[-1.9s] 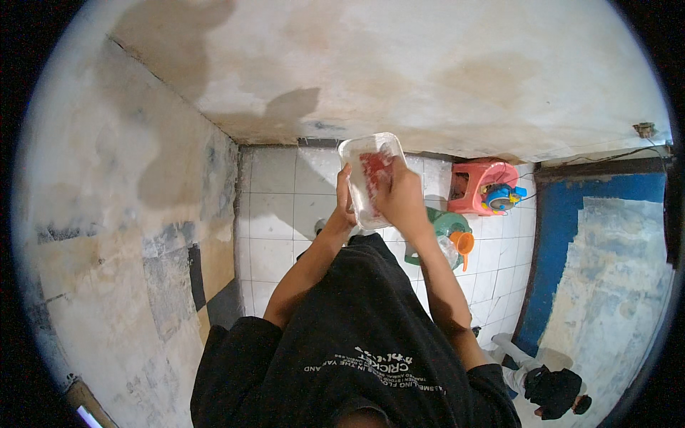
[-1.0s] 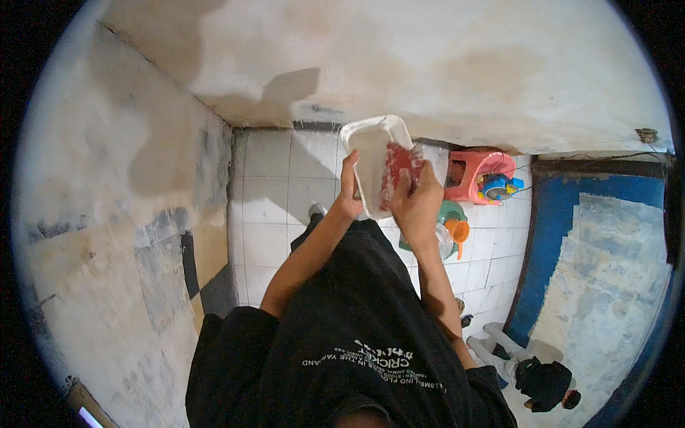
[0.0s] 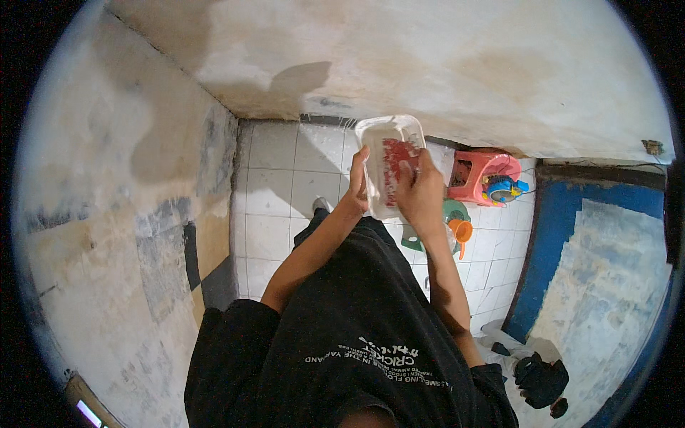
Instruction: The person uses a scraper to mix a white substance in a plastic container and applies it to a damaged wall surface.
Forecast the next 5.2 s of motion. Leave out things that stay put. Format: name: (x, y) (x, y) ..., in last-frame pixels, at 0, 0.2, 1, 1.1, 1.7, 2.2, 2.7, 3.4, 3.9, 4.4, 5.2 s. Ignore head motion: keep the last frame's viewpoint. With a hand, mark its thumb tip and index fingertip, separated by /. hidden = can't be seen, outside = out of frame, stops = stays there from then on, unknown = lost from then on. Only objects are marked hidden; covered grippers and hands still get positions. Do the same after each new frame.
white plastic container: (389, 166) (389, 165) (386, 165) (383, 163) (388, 166) (386, 168) (385, 167) (386, 167) (383, 165) (388, 161) (449, 137)
red plastic scraper: (398, 166) (404, 161) (405, 155) (390, 161) (403, 161) (397, 161) (405, 153) (402, 157) (396, 156) (410, 150) (468, 128)
left hand: (363, 153)/(392, 142) (364, 145)/(394, 140) (359, 146)/(388, 138) (356, 146)/(384, 137) (358, 152)/(384, 142) (360, 146)/(390, 139) (361, 147)/(393, 137) (361, 146)/(395, 136) (357, 145)/(387, 136) (362, 137)/(394, 130) (433, 115)/(452, 113)
right hand: (411, 162)/(414, 154) (408, 157)/(411, 151) (406, 155)/(411, 150) (401, 159)/(405, 154) (410, 161)/(413, 155) (403, 165)/(408, 158) (411, 156)/(416, 148) (409, 158)/(414, 151) (402, 158)/(406, 149) (415, 153)/(417, 141) (472, 132)/(475, 122)

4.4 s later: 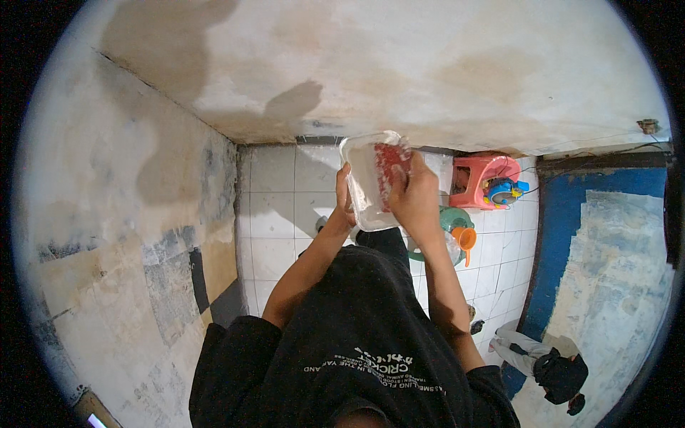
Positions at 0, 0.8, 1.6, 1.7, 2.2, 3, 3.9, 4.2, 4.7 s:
white plastic container: (374, 181) (434, 150) (459, 145) stops
red plastic scraper: (391, 169) (452, 139) (484, 133) (474, 138) (472, 142) (474, 142) (476, 143) (489, 139) (486, 149)
left hand: (346, 160)/(378, 150) (415, 129)/(436, 124) (436, 128)/(456, 123) (434, 130)/(455, 124) (442, 132)/(458, 127) (445, 130)/(463, 128) (447, 129)/(465, 130) (453, 131)/(463, 128) (450, 133)/(465, 132)
right hand: (396, 172)/(397, 159) (457, 142)/(459, 132) (488, 135)/(490, 132) (480, 137)/(482, 134) (478, 142)/(479, 136) (477, 142)/(479, 133) (482, 143)/(483, 140) (494, 142)/(495, 137) (490, 149)/(492, 144)

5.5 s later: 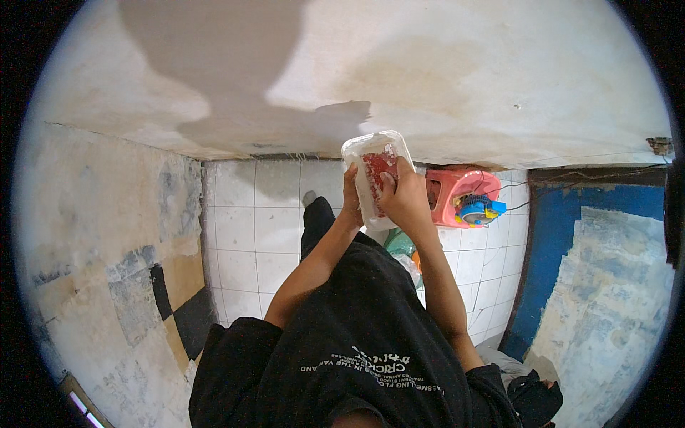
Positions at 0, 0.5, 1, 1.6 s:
white plastic container: (377, 179) (379, 160) (382, 163) (379, 174)
red plastic scraper: (380, 174) (401, 151) (389, 160) (393, 165)
left hand: (351, 162)/(383, 156) (352, 138)/(379, 137) (351, 139)/(387, 140) (347, 159)/(376, 153)
right hand: (386, 176)/(391, 164) (409, 151)/(416, 150) (396, 156)/(402, 153) (397, 169)/(404, 166)

